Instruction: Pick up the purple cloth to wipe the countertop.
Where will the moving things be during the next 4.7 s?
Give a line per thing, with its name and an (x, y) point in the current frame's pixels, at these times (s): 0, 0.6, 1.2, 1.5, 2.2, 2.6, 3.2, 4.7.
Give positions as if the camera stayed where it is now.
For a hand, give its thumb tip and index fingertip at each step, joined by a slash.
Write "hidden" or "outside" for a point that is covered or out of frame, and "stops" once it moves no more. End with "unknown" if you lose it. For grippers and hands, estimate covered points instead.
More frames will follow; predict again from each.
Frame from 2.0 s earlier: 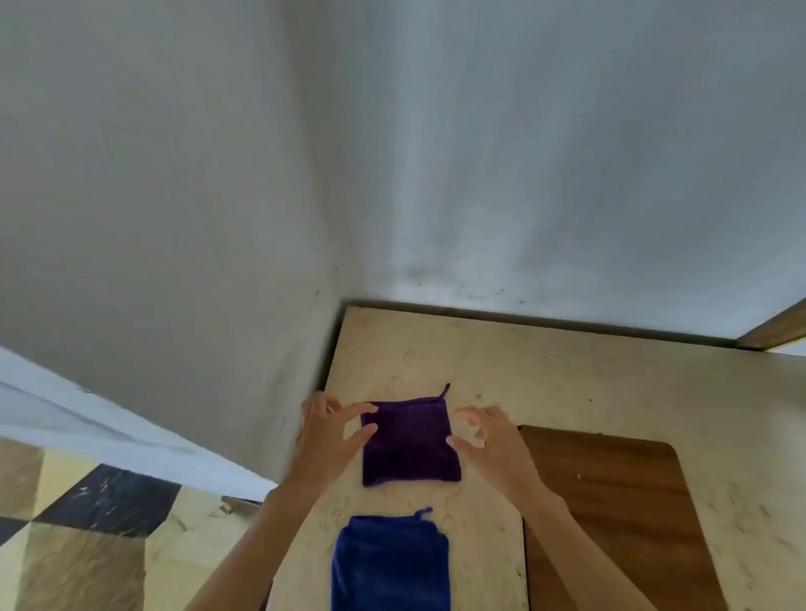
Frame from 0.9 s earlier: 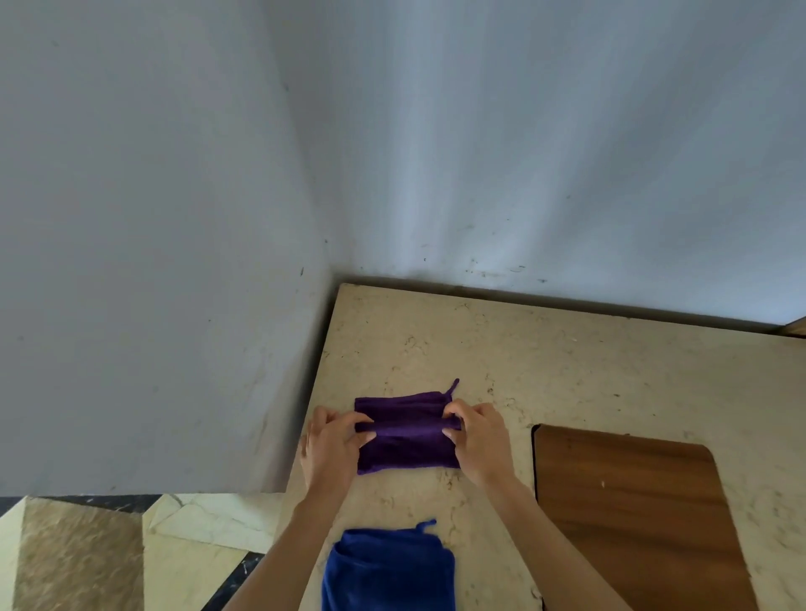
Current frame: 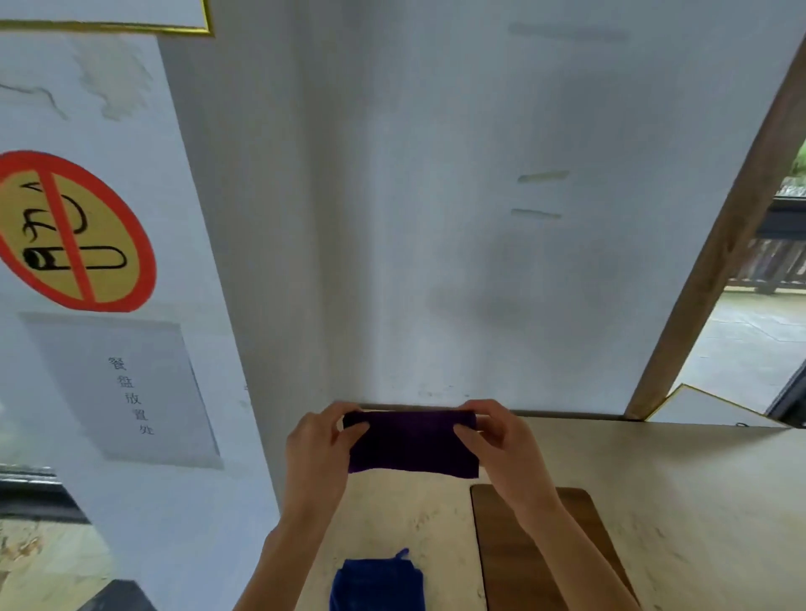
purple cloth: (412, 441) (647, 532) outside outside outside outside outside outside
left hand: (357, 420)/(363, 414) (552, 469)/(564, 475) outside outside outside outside (775, 578)/(737, 552) (765, 578)/(733, 545)
right hand: (460, 430)/(455, 415) (714, 524)/(720, 505) outside outside outside outside outside outside

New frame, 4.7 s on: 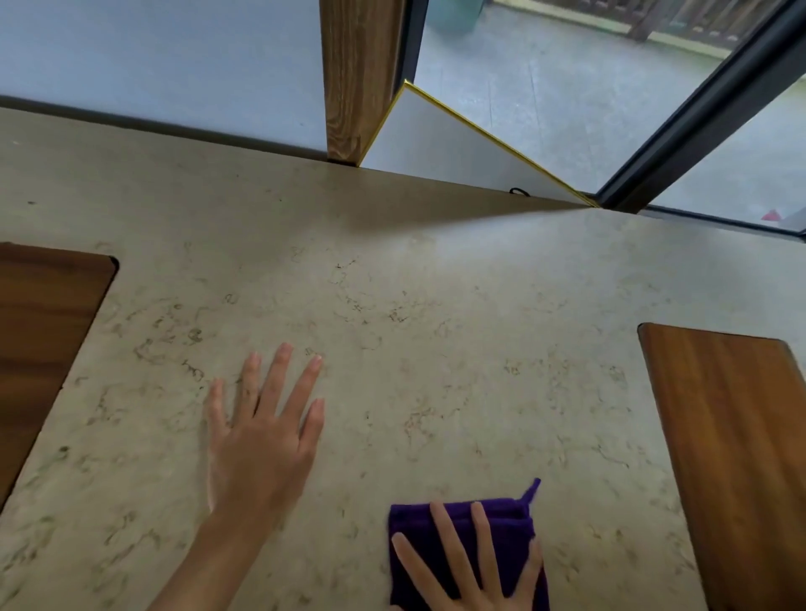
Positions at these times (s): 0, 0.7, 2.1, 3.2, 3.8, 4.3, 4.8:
purple cloth: (467, 573) (428, 240) (461, 332) (458, 481) (456, 466) (590, 533) hidden
left hand: (312, 406)/(308, 357) (314, 404)/(309, 355) (316, 407)/(311, 358) (413, 478)/(405, 432) (396, 457)/(403, 454) (425, 473)/(482, 524) unknown
right hand: outside/(400, 527) (379, 235)/(384, 206) (408, 327)/(413, 288) (496, 500)/(495, 452) (500, 465)/(498, 455) (646, 505)/(656, 503) unknown

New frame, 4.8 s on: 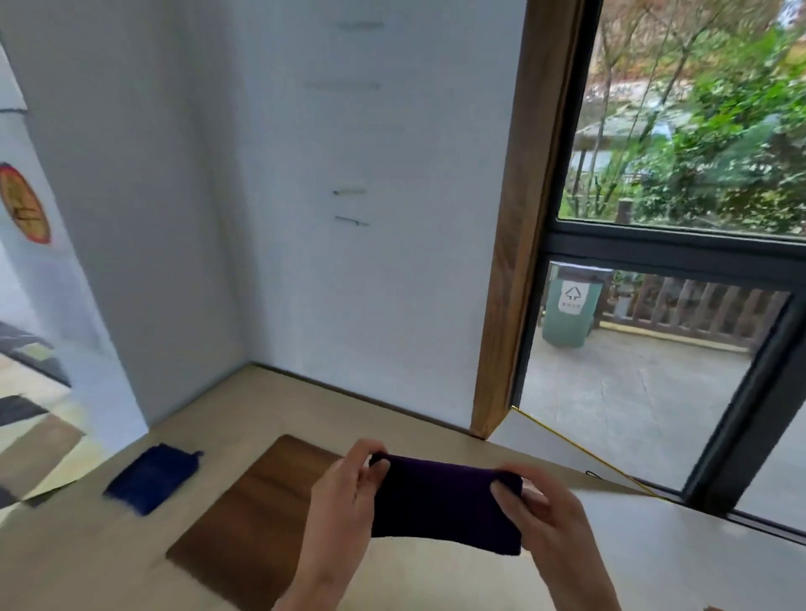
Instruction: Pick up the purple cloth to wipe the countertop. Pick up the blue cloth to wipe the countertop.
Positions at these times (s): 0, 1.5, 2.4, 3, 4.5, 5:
purple cloth: (445, 503) (144, 398) (219, 424) stops
blue cloth: (151, 477) (151, 477) (151, 477) (151, 477) (131, 416) (98, 301)
left hand: (381, 457)/(394, 465) (115, 380)/(119, 373) (196, 419)/(207, 411) (166, 432)/(176, 422) (124, 406)/(124, 397) (90, 288)/(82, 283)
right hand: (493, 497)/(487, 484) (166, 391)/(169, 380) (222, 435)/(233, 422) (187, 438)/(202, 425) (150, 420)/(150, 413) (119, 301)/(109, 291)

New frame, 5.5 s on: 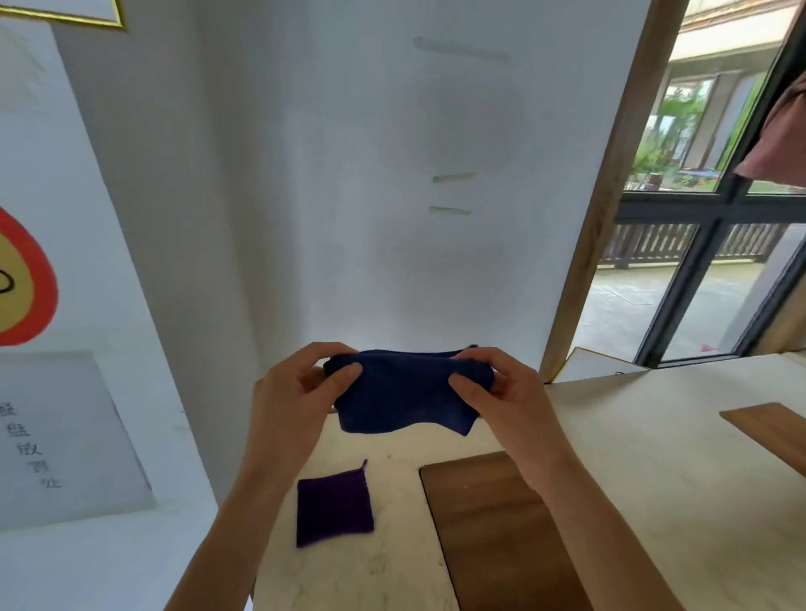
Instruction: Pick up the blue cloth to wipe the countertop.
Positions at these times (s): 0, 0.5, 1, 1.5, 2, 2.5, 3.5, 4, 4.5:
blue cloth: (407, 389) (687, 436) outside outside outside (730, 498) (740, 555) (639, 476) (589, 422)
left hand: (350, 367)/(360, 355) (643, 405)/(676, 395) outside outside outside (737, 494)/(710, 469) (630, 488)/(609, 470) stops
right hand: (454, 378)/(451, 364) (771, 432)/(785, 414) outside outside outside (765, 487)/(744, 463) (725, 543)/(697, 521) (629, 462)/(610, 450) (585, 418)/(571, 408)

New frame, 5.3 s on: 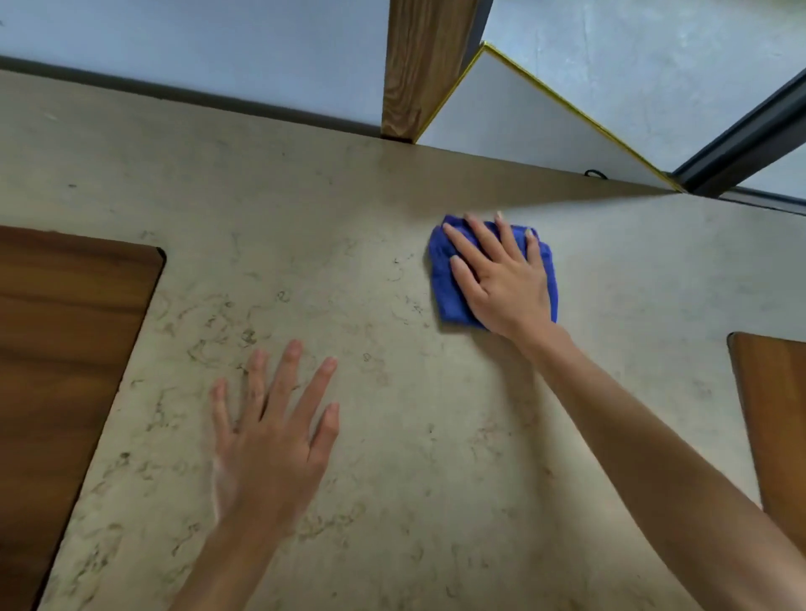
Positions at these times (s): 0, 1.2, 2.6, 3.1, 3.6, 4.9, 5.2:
blue cloth: (494, 275) (580, 372) (508, 266) (457, 429) (462, 464) outside hidden
left hand: (328, 410)/(322, 358) (324, 408)/(317, 358) (327, 408)/(322, 355) (322, 406)/(318, 352) (408, 455)/(408, 402) (544, 541)/outside unknown
right hand: (458, 260)/(451, 229) (546, 364)/(536, 325) (465, 257)/(469, 225) (407, 426)/(414, 373) (516, 454)/(526, 429) (790, 587)/outside unknown

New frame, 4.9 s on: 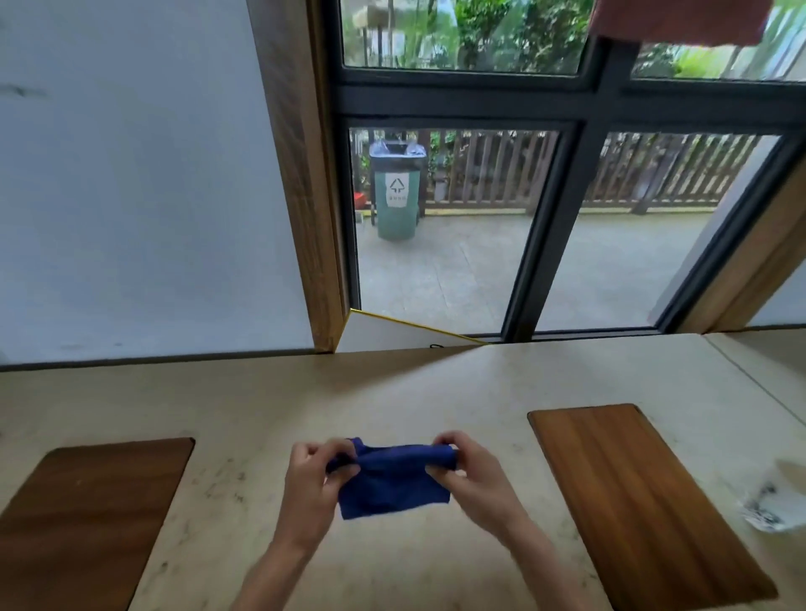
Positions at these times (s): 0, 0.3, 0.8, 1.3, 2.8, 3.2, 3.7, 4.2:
blue cloth: (393, 477) (425, 349) (433, 177) outside outside outside outside outside
left hand: (349, 473)/(364, 458) (361, 345)/(370, 316) (290, 121)/(309, 108) unknown
right hand: (434, 469)/(431, 458) (480, 342)/(480, 315) (539, 154)/(527, 121) outside outside outside outside outside

